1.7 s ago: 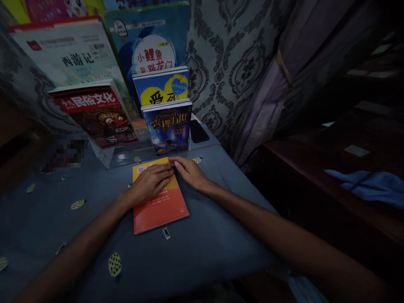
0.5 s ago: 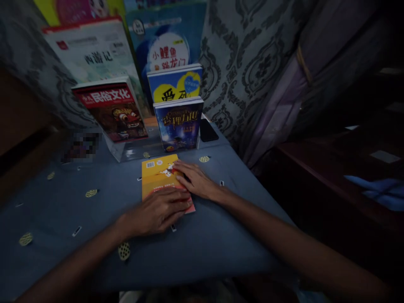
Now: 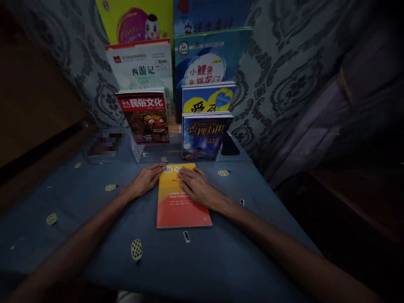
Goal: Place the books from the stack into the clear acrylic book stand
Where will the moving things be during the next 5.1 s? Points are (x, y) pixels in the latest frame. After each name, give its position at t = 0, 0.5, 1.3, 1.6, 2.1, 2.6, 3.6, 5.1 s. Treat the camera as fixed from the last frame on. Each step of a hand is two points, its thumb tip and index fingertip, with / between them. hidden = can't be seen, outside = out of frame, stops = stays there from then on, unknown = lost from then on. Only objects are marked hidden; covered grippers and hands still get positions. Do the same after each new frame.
orange and yellow illustrated book: (181, 193) (181, 192) (180, 193) (182, 204) (181, 205) (186, 241) (180, 192) (181, 195)
left hand: (162, 172)/(169, 168) (159, 190)/(167, 186) (162, 238)/(172, 216) (165, 288)/(173, 244) (161, 244)/(163, 215) (160, 263)/(176, 253) (163, 170)/(161, 175) (165, 177)/(168, 172)
right hand: (181, 183)/(174, 178) (177, 184)/(171, 175) (177, 184)/(174, 173) (179, 210)/(176, 191) (180, 244)/(181, 210) (208, 287)/(194, 249) (193, 184)/(197, 187) (192, 174)/(185, 166)

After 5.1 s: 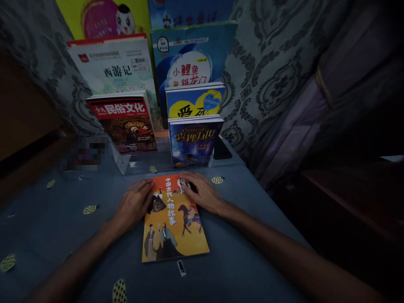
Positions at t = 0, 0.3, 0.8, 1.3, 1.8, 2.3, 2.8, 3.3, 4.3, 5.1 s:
left hand: (152, 192)/(157, 185) (168, 188)/(177, 182) (178, 183)/(188, 178) (184, 189)/(195, 187) (188, 216)/(206, 215) (192, 252)/(211, 246) (189, 246)/(209, 238) (152, 188)/(157, 180) (149, 188)/(156, 180) (182, 186)/(191, 181)
right hand: (183, 185)/(176, 177) (189, 173)/(180, 169) (190, 171)/(181, 166) (190, 174)/(180, 170) (187, 182)/(178, 174) (186, 186)/(176, 178) (192, 209)/(179, 199) (192, 212)/(179, 200) (163, 279)/(141, 264) (184, 263)/(170, 234)

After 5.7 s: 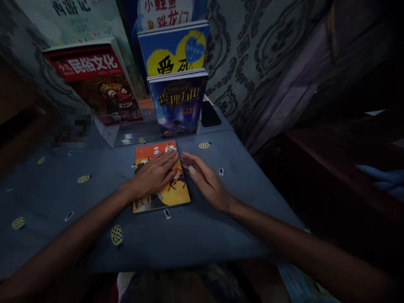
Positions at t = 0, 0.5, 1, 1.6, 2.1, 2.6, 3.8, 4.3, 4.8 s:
orange and yellow illustrated book: (159, 174) (159, 174) (159, 172) (159, 175) (161, 175) (159, 175) (161, 185) stops
left hand: (176, 170)/(181, 155) (183, 207)/(186, 181) (180, 199)/(186, 185) (153, 165)/(154, 151) (140, 154)/(138, 144) (140, 151)/(142, 152) (145, 222)/(159, 201) (140, 184)/(147, 165) (171, 166)/(179, 157)
right hand: (189, 167)/(178, 152) (186, 167)/(175, 157) (185, 171)/(172, 169) (167, 159)/(163, 148) (167, 153)/(167, 143) unknown

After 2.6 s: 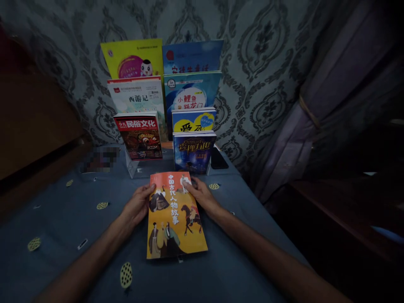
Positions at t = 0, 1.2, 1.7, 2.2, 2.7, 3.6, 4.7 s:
orange and yellow illustrated book: (174, 211) (176, 222) (175, 222) (176, 222) (175, 220) (174, 223) (181, 232)
left hand: (160, 185)/(161, 186) (157, 262)/(175, 238) (155, 218)/(163, 200) (185, 204)/(191, 196) (190, 213)/(198, 206) (152, 274)/(171, 250) (133, 218)/(151, 204)

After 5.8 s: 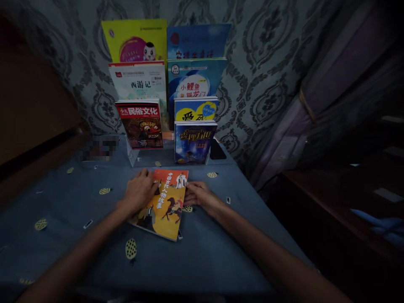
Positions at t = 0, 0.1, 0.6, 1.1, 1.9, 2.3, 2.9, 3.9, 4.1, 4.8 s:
orange and yellow illustrated book: (162, 200) (162, 201) (160, 200) (162, 203) (149, 184) (152, 188) (137, 128) (145, 143) stops
left hand: (159, 183)/(155, 181) (179, 202)/(170, 190) (174, 204)/(180, 191) (156, 186)/(155, 185) (113, 157)/(137, 166) unknown
right hand: (181, 182)/(182, 189) (185, 181)/(183, 187) (187, 178)/(181, 185) (176, 187)/(181, 190) (172, 181)/(164, 172) (174, 188)/(168, 175) (155, 129)/(152, 114) (163, 141)/(160, 128) (162, 147)/(161, 132) (162, 147)/(161, 135)

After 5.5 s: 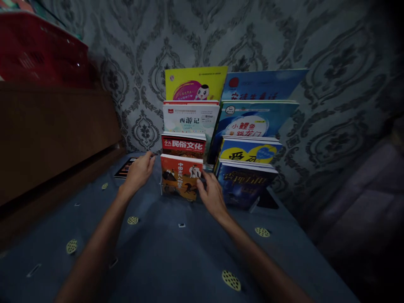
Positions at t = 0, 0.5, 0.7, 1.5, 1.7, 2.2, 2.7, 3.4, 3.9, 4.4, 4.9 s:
black book with colorful pictures: (129, 167) (132, 169) (132, 168) (131, 168) (127, 179) (125, 211) (170, 256) (201, 277) stops
left hand: (153, 158)/(154, 159) (134, 175)/(131, 173) (140, 176)/(134, 175) (142, 181)/(141, 175) (135, 188)/(134, 186) (126, 201)/(126, 192) (160, 237)/(163, 218) (180, 238)/(189, 222) (193, 238)/(201, 227) (206, 240)/(214, 230) (186, 240)/(192, 226)
right hand: (199, 179)/(196, 169) (200, 175)/(202, 160) (203, 173)/(204, 156) (205, 173)/(201, 156) (205, 175)/(200, 158) (170, 205)/(161, 200) (168, 255)/(163, 235) (206, 253)/(202, 232) (227, 254)/(218, 232) (227, 255)/(218, 234) (225, 259)/(216, 239)

